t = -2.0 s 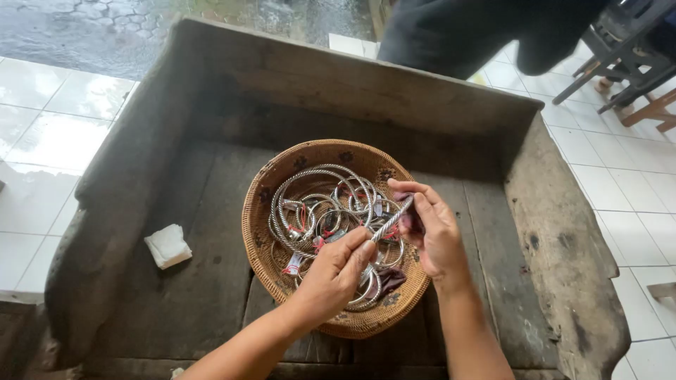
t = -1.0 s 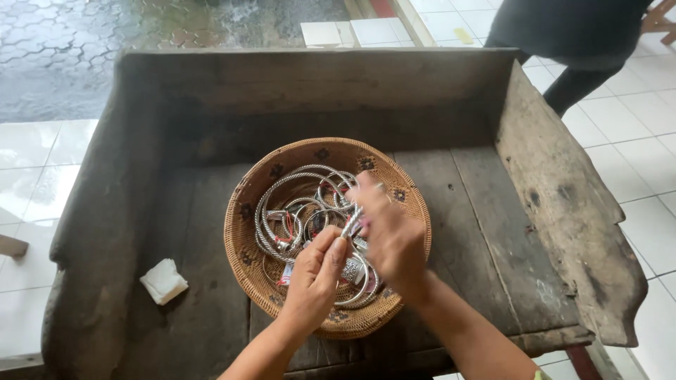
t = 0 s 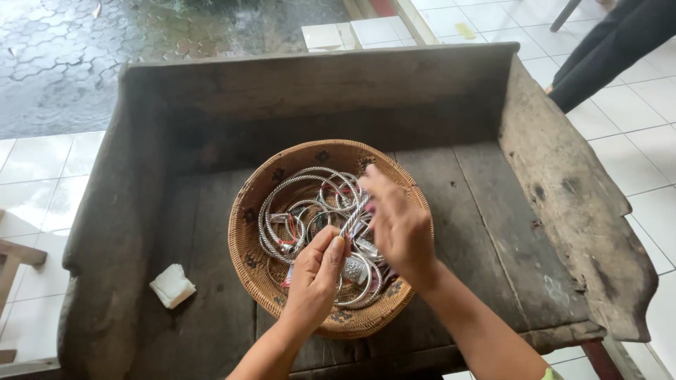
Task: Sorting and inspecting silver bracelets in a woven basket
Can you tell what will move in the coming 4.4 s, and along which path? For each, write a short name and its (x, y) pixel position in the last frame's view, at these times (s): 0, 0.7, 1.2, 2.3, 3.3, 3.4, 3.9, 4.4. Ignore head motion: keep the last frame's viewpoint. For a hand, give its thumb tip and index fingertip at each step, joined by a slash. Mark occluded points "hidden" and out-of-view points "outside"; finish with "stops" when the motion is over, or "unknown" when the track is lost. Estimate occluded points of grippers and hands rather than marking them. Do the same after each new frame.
large twisted silver open ring with turquoise ends: (355, 217) (365, 211) (378, 198) (370, 196) (393, 203) (389, 201) (344, 202) (350, 218)
small maroon polishing cloth: (371, 208) (388, 199) (396, 214) (393, 217) (435, 181) (430, 182) (375, 187) (376, 192)
left hand: (343, 240)/(348, 262) (343, 244)/(359, 256) (344, 242)/(355, 256) (343, 241)/(360, 226) (362, 253)/(361, 218) (356, 250)/(362, 219) (310, 236)/(324, 250) (329, 248)/(341, 266)
right hand: (380, 201)/(365, 182) (387, 186)/(378, 181) (359, 234)/(336, 212) (356, 234)/(329, 216) (440, 174)/(432, 162) (432, 177)/(426, 164) (381, 184)/(376, 162) (379, 194)/(370, 174)

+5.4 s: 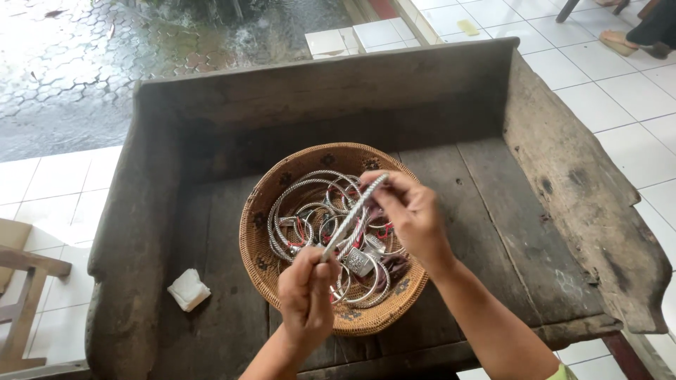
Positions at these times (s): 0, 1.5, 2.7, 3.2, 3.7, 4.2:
large twisted silver open ring with turquoise ends: (354, 215) (352, 226) (390, 272) (392, 262) (389, 259) (389, 252)
small maroon polishing cloth: (378, 197) (370, 205) (355, 222) (385, 196) (356, 214) (334, 223)
left hand: (325, 268)/(339, 280) (360, 245)/(367, 231) (362, 255)/(369, 248) (358, 255)/(366, 261) (353, 250)/(362, 252) (344, 244)/(350, 250)
right hand: (376, 193)/(361, 187) (368, 203)/(354, 199) (353, 219)/(343, 208) (379, 199)/(379, 182) (357, 210)/(344, 209) (343, 218)/(324, 217)

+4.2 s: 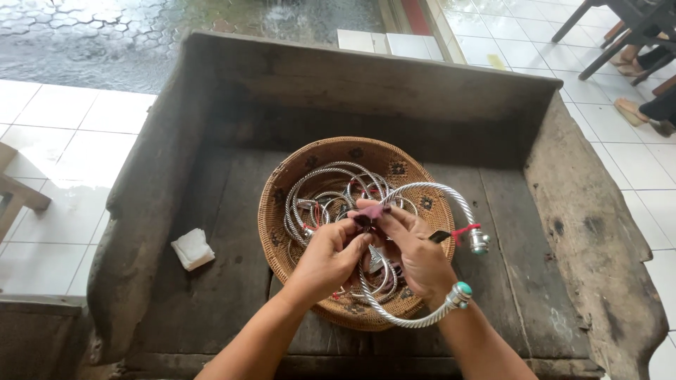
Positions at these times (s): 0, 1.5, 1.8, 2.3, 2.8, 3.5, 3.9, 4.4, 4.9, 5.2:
large twisted silver open ring with turquoise ends: (417, 254) (428, 258) (433, 257) (433, 256) (428, 260) (372, 186) (375, 182) (378, 184) (388, 193) (394, 183)
small maroon polishing cloth: (369, 214) (404, 206) (388, 206) (449, 215) (400, 219) (472, 177) (397, 161) (381, 172) (404, 178) (385, 188)
left hand: (372, 236)/(376, 244) (384, 244)/(395, 241) (378, 239)/(388, 236) (379, 235)/(388, 245) (387, 244)/(394, 252) (337, 204)/(346, 201) (355, 216)/(362, 207) (366, 226)/(369, 189) (371, 230)/(377, 195) (366, 228)/(375, 189)
right hand: (379, 211)/(359, 206) (407, 204)/(386, 201) (396, 197)/(378, 203) (480, 197)/(480, 186) (402, 194)/(382, 193) (484, 175)/(489, 156) (410, 159)/(403, 140) (398, 180)/(383, 165) (418, 180)/(411, 161) (403, 198)/(389, 185)

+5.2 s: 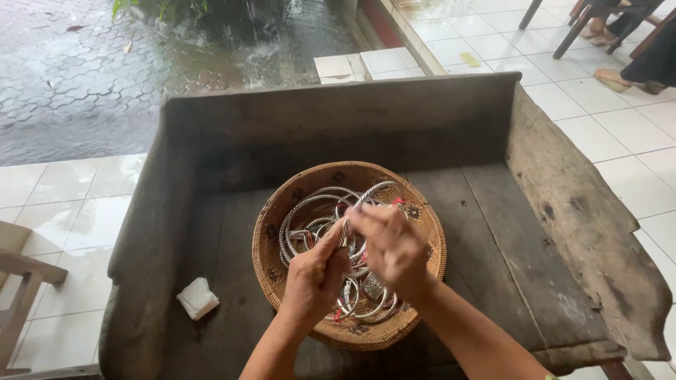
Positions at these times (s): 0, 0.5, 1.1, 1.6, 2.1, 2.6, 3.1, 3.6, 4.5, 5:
large twisted silver open ring with turquoise ends: (361, 206) (355, 217) (361, 218) (357, 207) (360, 218) (363, 216) (366, 204) (368, 203) (351, 223) (354, 221)
small maroon polishing cloth: (353, 212) (360, 201) (376, 192) (350, 216) (371, 208) (378, 204) (354, 210) hidden hidden (365, 200)
right hand: (372, 219)/(354, 209) (375, 209)/(358, 199) (376, 198)/(370, 190) (370, 234)/(343, 220) (382, 201)/(369, 188) (383, 194)/(378, 185) (364, 223)/(347, 216) (370, 218)/(352, 207) (377, 207)/(360, 199) (370, 208)/(364, 190)

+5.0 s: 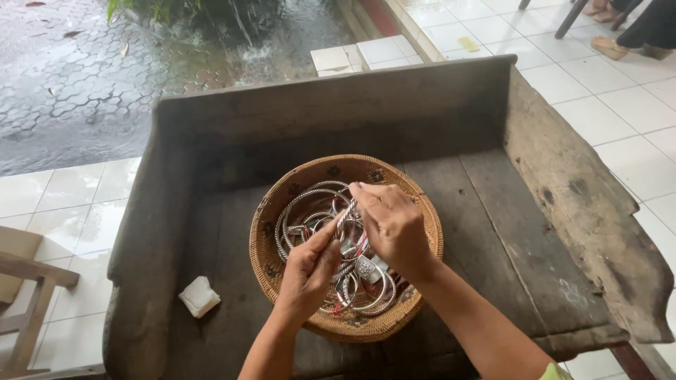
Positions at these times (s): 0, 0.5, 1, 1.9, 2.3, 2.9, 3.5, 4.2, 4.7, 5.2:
large twisted silver open ring with turquoise ends: (346, 216) (355, 213) (358, 203) (352, 206) (334, 226) (346, 212) (353, 219) (341, 224) (347, 222) (348, 217)
small maroon polishing cloth: (356, 195) (378, 202) (340, 213) (330, 212) (334, 222) (321, 218) (378, 202) (339, 204) (356, 208) (357, 201)
left hand: (340, 246)/(346, 213) (338, 242)/(341, 207) (340, 244)/(345, 215) (337, 239)/(348, 215) (334, 245)/(340, 216) (336, 244)/(349, 235) (335, 246)/(339, 212) (335, 244)/(345, 219) (333, 238)/(343, 208) (334, 243)/(341, 217)
right hand: (362, 203)/(355, 184) (376, 187)/(378, 180) (353, 233)/(333, 219) (341, 230)/(323, 224) (347, 216)/(326, 209) (336, 235)/(316, 224) (374, 192)/(369, 184) (353, 214)/(336, 206) (359, 195)/(346, 204) (364, 195)/(350, 201)

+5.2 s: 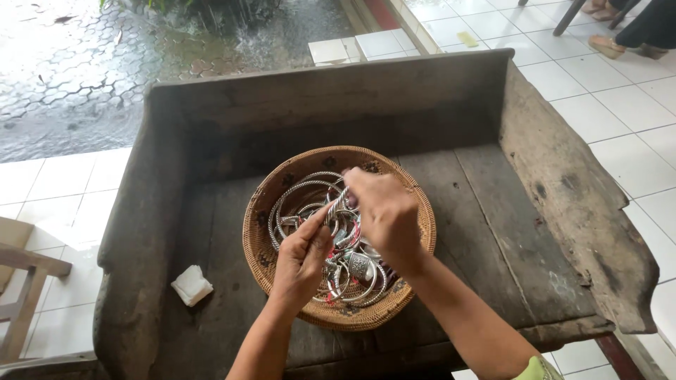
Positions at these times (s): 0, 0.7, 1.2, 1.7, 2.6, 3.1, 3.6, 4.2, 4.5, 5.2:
small maroon polishing cloth: (351, 190) (358, 188) (360, 187) (361, 192) (353, 191) (316, 215) (320, 212) (349, 191) (341, 193) (325, 208)
left hand: (327, 232)/(335, 206) (334, 235)/(343, 205) (331, 234)/(340, 205) (324, 237)/(328, 199) (331, 251)/(335, 214) (329, 243)/(329, 216) (327, 243)/(323, 209) (325, 249)/(322, 213) (326, 252)/(325, 217) (323, 233)/(327, 221)
right hand: (357, 184)/(344, 190) (361, 185)/(351, 179) (372, 177)/(353, 174) (366, 181)/(355, 175) (366, 187)/(348, 179) (327, 223)/(311, 216) (331, 229)/(308, 221) (358, 186)/(341, 175) (351, 190)/(339, 182) (338, 229)/(322, 208)

